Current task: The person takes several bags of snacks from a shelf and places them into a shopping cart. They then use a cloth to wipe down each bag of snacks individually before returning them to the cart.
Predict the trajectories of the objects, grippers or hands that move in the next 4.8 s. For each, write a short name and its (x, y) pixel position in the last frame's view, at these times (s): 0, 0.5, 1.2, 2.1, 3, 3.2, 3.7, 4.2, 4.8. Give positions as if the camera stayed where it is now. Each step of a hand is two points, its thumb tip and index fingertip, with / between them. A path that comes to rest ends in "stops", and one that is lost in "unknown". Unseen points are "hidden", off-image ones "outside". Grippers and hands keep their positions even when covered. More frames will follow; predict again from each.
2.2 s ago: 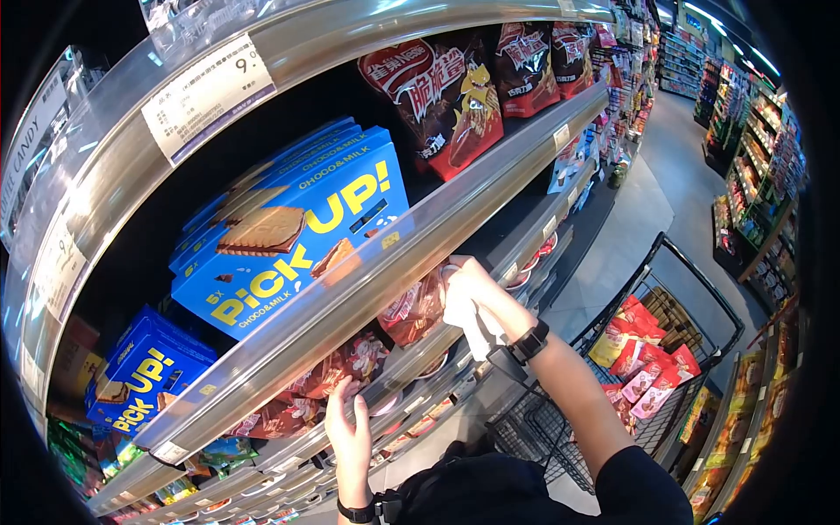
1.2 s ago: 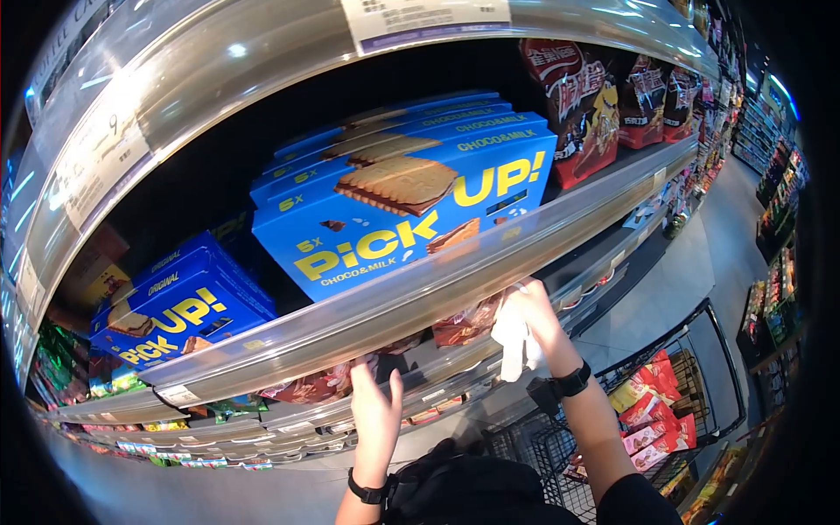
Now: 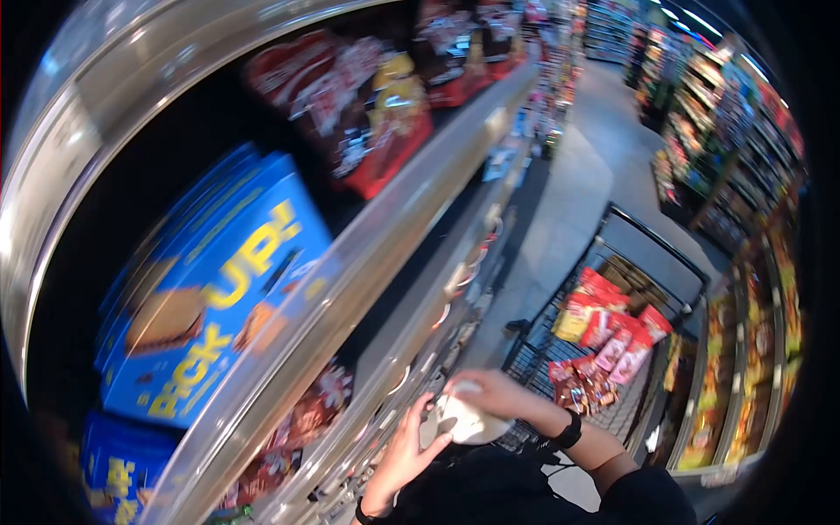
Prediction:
white cloth: (470, 420) (490, 415) (472, 421) (437, 431) hidden hidden hidden (482, 424) (485, 469)
red and brown snack bag: (584, 386) (584, 386) (581, 390) (566, 392) (484, 400) (482, 381) (485, 437) (440, 397) (485, 412)
left hand: (450, 431)/(430, 401) (485, 420)/(478, 415) (427, 435)/(430, 423) (430, 403)/(437, 406) (464, 425)/(465, 400) (462, 409)/(456, 382) (440, 416)/(455, 403) (446, 425)/(462, 403) (444, 406)/(478, 403)
right hand: (456, 395)/(450, 389) (542, 420)/(553, 401) (546, 407)/(569, 391) (583, 388)/(586, 396) (567, 314)/(558, 307) (498, 384)/(480, 380) (519, 419)/(502, 420) (473, 447)/(460, 415) (515, 429)/(554, 360)

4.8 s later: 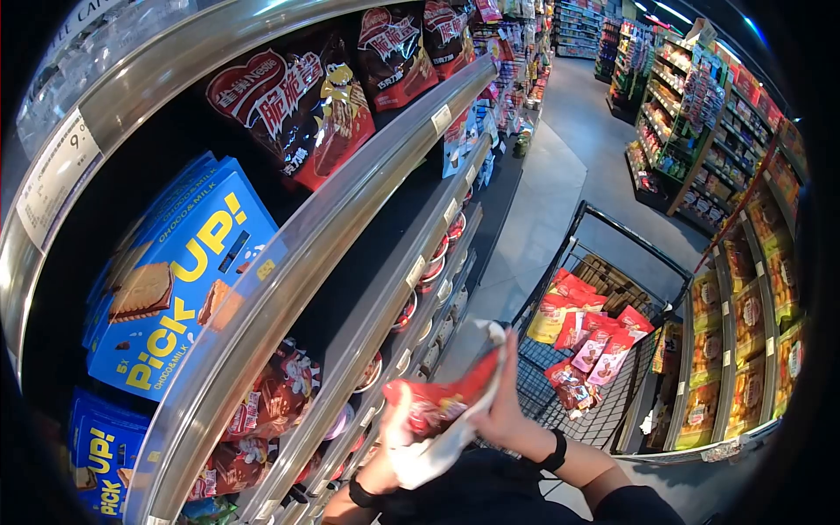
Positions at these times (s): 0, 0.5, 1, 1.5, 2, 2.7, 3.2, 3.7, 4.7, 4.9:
white cloth: (440, 449) (464, 430) (478, 439) (382, 283) (368, 334) (396, 324) (380, 354) (542, 423) (586, 427) (569, 399)
red and brown snack bag: (444, 396) (434, 390) (420, 380) (400, 336) (340, 316) (324, 330) stops
red and brown snack bag: (572, 387) (572, 387) (572, 387) (572, 387) (572, 387) (572, 387) (572, 387) (572, 387) (587, 391) (584, 339)
left hand: (396, 388)/(433, 386) (381, 371)/(411, 369) (365, 360)/(394, 351) (354, 392)/(345, 380) (313, 364)/(304, 355) (294, 363)/(267, 350) (316, 390)/(292, 371) (381, 381)/(378, 378) (434, 378)/(439, 364) (481, 394)/(494, 360)
right hand: (466, 408)/(502, 339) (472, 384)/(483, 378) (468, 408)/(469, 393) (414, 300)/(400, 292) (359, 297)/(353, 287) (384, 276)/(378, 253) (355, 313)/(349, 287) (542, 386)/(541, 380) (606, 397)/(602, 395) (596, 388)/(592, 386)

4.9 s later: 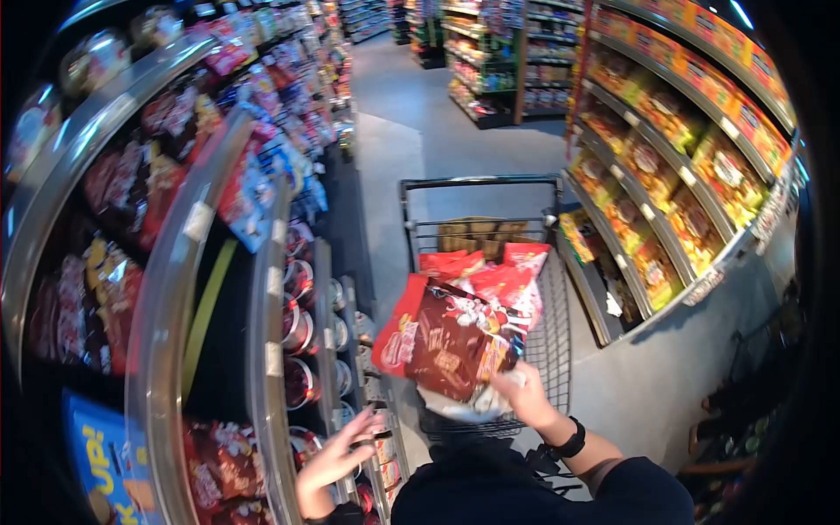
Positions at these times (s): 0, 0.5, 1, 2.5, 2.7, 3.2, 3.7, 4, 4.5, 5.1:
white cloth: (466, 404) (446, 411) (298, 468) (336, 441) (364, 456) (391, 453) (316, 503) (299, 463) (305, 486) (325, 492)
red and brown snack bag: (446, 339) (277, 435) (259, 469) (304, 471) (308, 473) (299, 454) (282, 438) (301, 454) (293, 441) (305, 448)
left hand: (374, 447)/(371, 408) (274, 459)/(269, 437) (301, 480)/(288, 458) (324, 479)/(312, 461) (310, 488)/(296, 471) (292, 471)/(249, 468) (361, 505)/(319, 460) (345, 496)/(308, 462) (333, 494)/(311, 474) (333, 499)/(326, 477)
right hand: (490, 378)/(485, 377) (478, 357)/(463, 355) (333, 510)/(286, 482) (321, 418)/(310, 406) (345, 433)/(335, 428) (375, 431)/(367, 434) (358, 514)/(315, 508) (317, 461)/(285, 448) (334, 497)/(299, 491) (353, 521)/(325, 516)

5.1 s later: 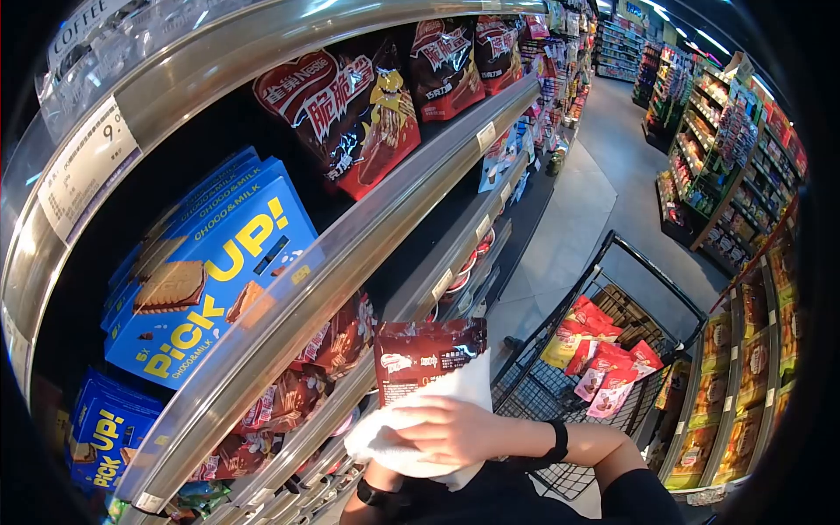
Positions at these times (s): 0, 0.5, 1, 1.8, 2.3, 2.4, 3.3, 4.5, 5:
white cloth: (427, 423) (421, 422) (449, 401) (478, 406) (488, 438) (514, 448) (482, 440) (502, 422) (515, 397)
red and brown snack bag: (427, 374) (417, 373) (419, 373) (437, 390) (441, 392) (441, 390) (484, 395) (472, 396) (459, 404)
left hand: (403, 431)/(407, 408) (411, 430)/(412, 404) (424, 428)/(423, 399) (453, 433)/(453, 406) (446, 450)/(445, 422) (445, 444)/(445, 421) (457, 455)/(462, 425) (453, 447)/(457, 424) (476, 446)/(476, 418)
right hand: (425, 462)/(405, 443) (444, 456)/(429, 433) (473, 432)/(458, 409) (486, 399)/(475, 373) (484, 467)/(478, 466) (527, 442)/(514, 448) (462, 485)/(445, 480) (478, 474)/(468, 471) (510, 389)/(502, 363)

